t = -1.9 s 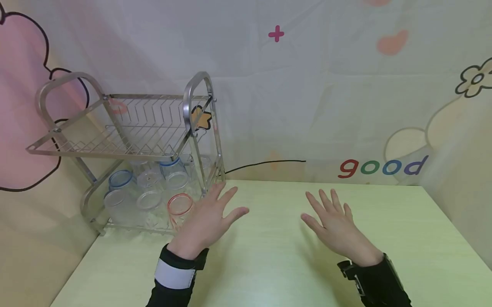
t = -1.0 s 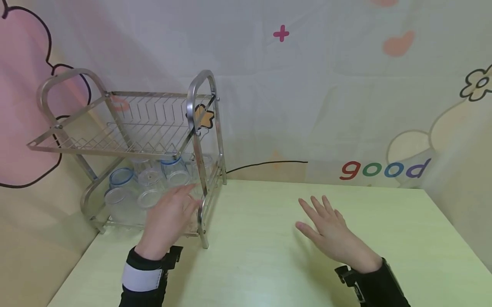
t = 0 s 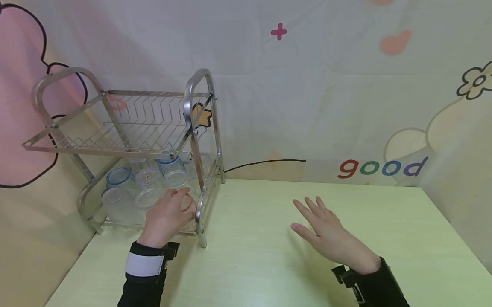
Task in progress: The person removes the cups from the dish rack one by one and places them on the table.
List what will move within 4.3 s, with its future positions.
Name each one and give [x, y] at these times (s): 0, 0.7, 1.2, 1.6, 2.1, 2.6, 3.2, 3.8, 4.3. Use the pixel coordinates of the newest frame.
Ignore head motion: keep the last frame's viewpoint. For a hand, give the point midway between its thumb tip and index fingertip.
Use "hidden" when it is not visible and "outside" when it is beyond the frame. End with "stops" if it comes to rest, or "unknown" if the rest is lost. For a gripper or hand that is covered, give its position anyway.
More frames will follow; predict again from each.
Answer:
pink transparent cup: [186, 211] [185, 211] [183, 207] [181, 206] [180, 203] [184, 203] [199, 202] [207, 202] [223, 203]
left hand: [199, 198] [197, 197] [195, 190] [192, 189] [191, 187] [195, 187] [208, 188] [215, 189] [228, 191]

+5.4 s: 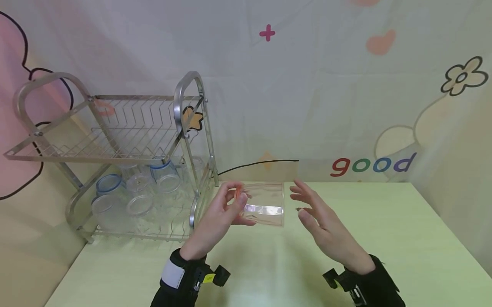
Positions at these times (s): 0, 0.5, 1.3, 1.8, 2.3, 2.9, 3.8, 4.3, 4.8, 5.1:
pink transparent cup: [261, 204] [272, 205] [281, 211] [281, 211] [279, 211] [282, 208] [288, 199] [283, 188] [275, 184] [268, 183]
left hand: [250, 189] [259, 192] [269, 198] [271, 195] [267, 195] [247, 203] [168, 187] [164, 192] [164, 197] [164, 200]
right hand: [296, 193] [299, 189] [290, 201] [290, 201] [288, 202] [292, 198] [289, 187] [280, 179] [269, 177] [263, 176]

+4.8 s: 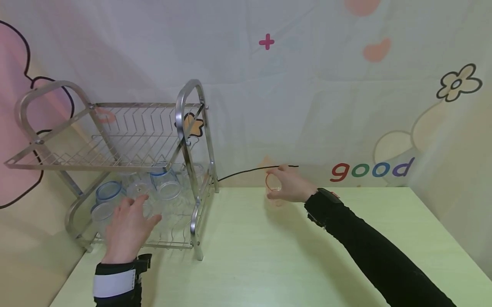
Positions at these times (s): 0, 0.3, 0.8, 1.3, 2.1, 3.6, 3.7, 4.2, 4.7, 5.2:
pink transparent cup: [275, 189] [268, 188] stops
clear drinking glass: [148, 215] [148, 215] [148, 215] [148, 216] [148, 217] [162, 210] [165, 210] [177, 205] [192, 204] [212, 203]
left hand: [164, 204] [164, 206] [164, 206] [165, 207] [164, 206] [176, 194] [178, 193] [187, 191] [192, 190] [206, 192]
right hand: [270, 182] [264, 181] [260, 181] [259, 182] [257, 181] [272, 183] [272, 184] [264, 188] [254, 193] [250, 194]

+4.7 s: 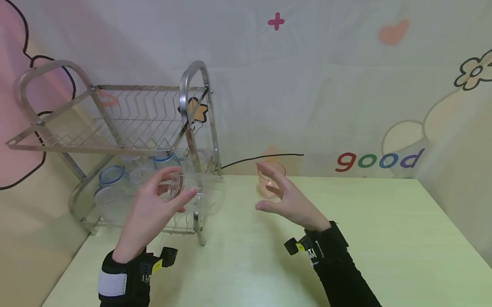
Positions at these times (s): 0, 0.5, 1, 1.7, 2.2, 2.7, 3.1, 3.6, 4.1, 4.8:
clear drinking glass: [197, 192] [218, 191] [232, 194] [233, 196] [236, 195] [267, 172] [286, 161] [304, 161] [307, 170] [300, 180]
left hand: [196, 178] [210, 180] [222, 184] [226, 186] [224, 187] [189, 178] [184, 174] [186, 174] [190, 178] [189, 181]
right hand: [259, 182] [255, 183] [253, 184] [251, 186] [253, 184] [277, 164] [293, 153] [306, 153] [308, 160] [295, 170]

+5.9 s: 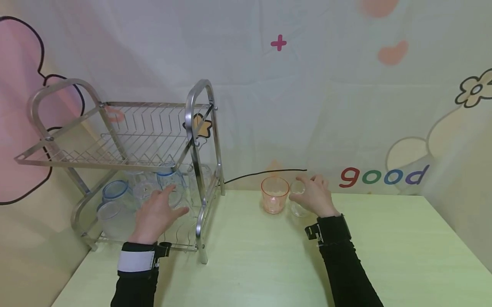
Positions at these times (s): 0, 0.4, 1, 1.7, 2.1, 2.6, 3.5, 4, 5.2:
clear drinking glass: [178, 203] [177, 204] [175, 202] [171, 201] [175, 203] [190, 204] [219, 200] [230, 200] [251, 198]
left hand: [189, 195] [189, 193] [185, 187] [181, 184] [183, 186] [189, 190] [211, 184] [220, 184] [233, 187]
right hand: [295, 184] [295, 182] [304, 174] [305, 169] [299, 170] [284, 175] [249, 199] [248, 197] [265, 198]

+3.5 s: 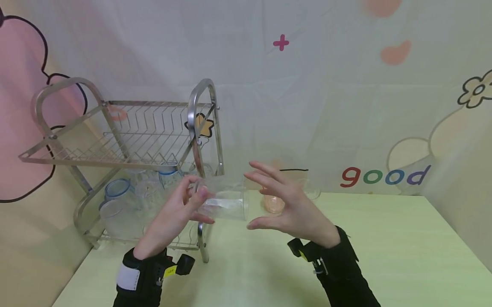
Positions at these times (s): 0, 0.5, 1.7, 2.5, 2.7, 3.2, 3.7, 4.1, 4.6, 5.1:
clear drinking glass: [221, 199] [231, 199] [252, 197] [298, 180] [309, 178] [325, 177] [333, 177] [337, 184] [334, 193] [331, 197]
left hand: [213, 183] [221, 183] [235, 186] [212, 196] [200, 195] [175, 190] [150, 189] [145, 194] [143, 199] [140, 200]
right hand: [251, 198] [249, 196] [267, 197] [305, 174] [312, 172] [322, 173] [329, 172] [335, 174] [329, 182] [325, 186]

